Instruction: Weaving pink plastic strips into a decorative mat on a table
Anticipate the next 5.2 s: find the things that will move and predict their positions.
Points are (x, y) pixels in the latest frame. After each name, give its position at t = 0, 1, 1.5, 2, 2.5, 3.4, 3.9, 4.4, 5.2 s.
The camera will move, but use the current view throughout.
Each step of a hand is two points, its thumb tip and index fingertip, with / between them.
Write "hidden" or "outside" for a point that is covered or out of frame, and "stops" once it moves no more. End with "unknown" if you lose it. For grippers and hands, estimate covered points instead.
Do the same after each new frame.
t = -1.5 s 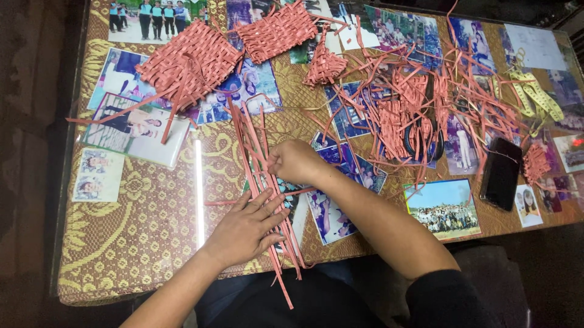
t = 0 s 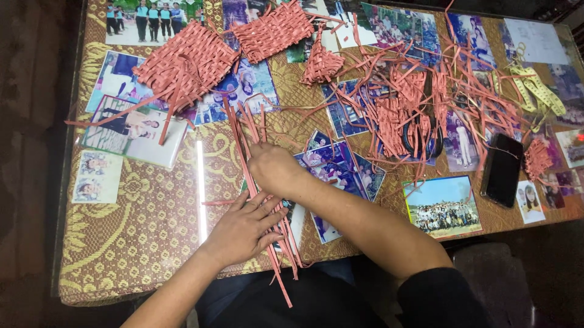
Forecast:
right hand: (256, 169)/(259, 171) (261, 175)/(263, 175) (257, 177)/(259, 174) (258, 178)/(265, 175) (259, 179)/(261, 177) (257, 155)/(250, 159) (245, 155)/(252, 159) (248, 155)/(252, 152) (255, 149)/(235, 121)

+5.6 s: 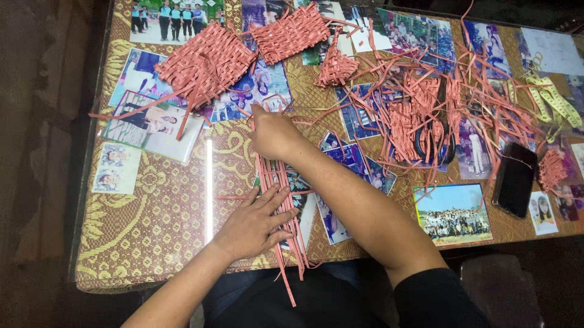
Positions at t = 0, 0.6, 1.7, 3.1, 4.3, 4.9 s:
thin pink plastic strip: hidden hidden hidden (298, 159) (281, 171) (262, 170)
right hand: (253, 134)/(255, 109) (217, 142)/(211, 139) (228, 142)/(226, 146) (309, 163)/(305, 159) (306, 176)/(308, 169) (288, 177)/(290, 171)

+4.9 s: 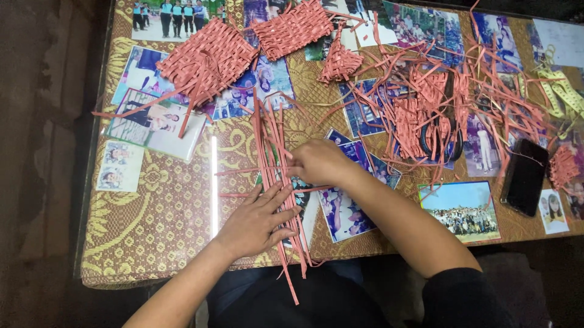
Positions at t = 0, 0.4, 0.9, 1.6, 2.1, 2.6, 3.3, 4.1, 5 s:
thin pink plastic strip: (265, 169) (267, 167) (266, 166) (263, 168) (259, 184) (257, 180) (247, 188) stops
left hand: (296, 236)/(297, 213) (296, 236)/(298, 214) (297, 237)/(298, 214) (296, 235)/(299, 213) (297, 236)/(298, 213) (297, 236)/(298, 213) (297, 236)/(298, 214) (297, 235)/(297, 205) (264, 189)/(272, 180)
right hand: (291, 176)/(293, 170) (309, 169)/(309, 165) (299, 171)/(300, 166) (295, 162)/(302, 165) (296, 183)/(298, 175) (308, 177)/(312, 176) (299, 182)/(301, 181) (292, 197)/(286, 182) (290, 194)/(288, 186)

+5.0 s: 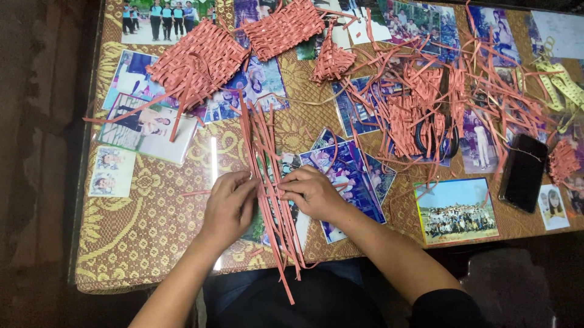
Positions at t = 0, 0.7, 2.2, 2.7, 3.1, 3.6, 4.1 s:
thin pink plastic strip: (239, 189) (252, 190) (253, 199) (251, 194) (255, 197) (257, 199) (238, 197)
left hand: (254, 192)/(261, 183) (257, 199)/(254, 186) (261, 204)/(256, 196) (267, 201)/(259, 189) (268, 204)/(259, 196) (269, 202)/(261, 195) (281, 220)/(281, 197)

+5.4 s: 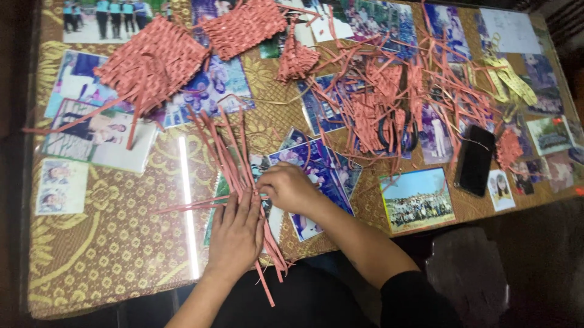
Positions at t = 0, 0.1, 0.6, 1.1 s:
pink plastic strip: hidden hidden (324, 92) (399, 68)
right hand: (261, 187)/(258, 189) (262, 185)/(260, 185) (329, 100)/(328, 105) (403, 73)/(403, 68)

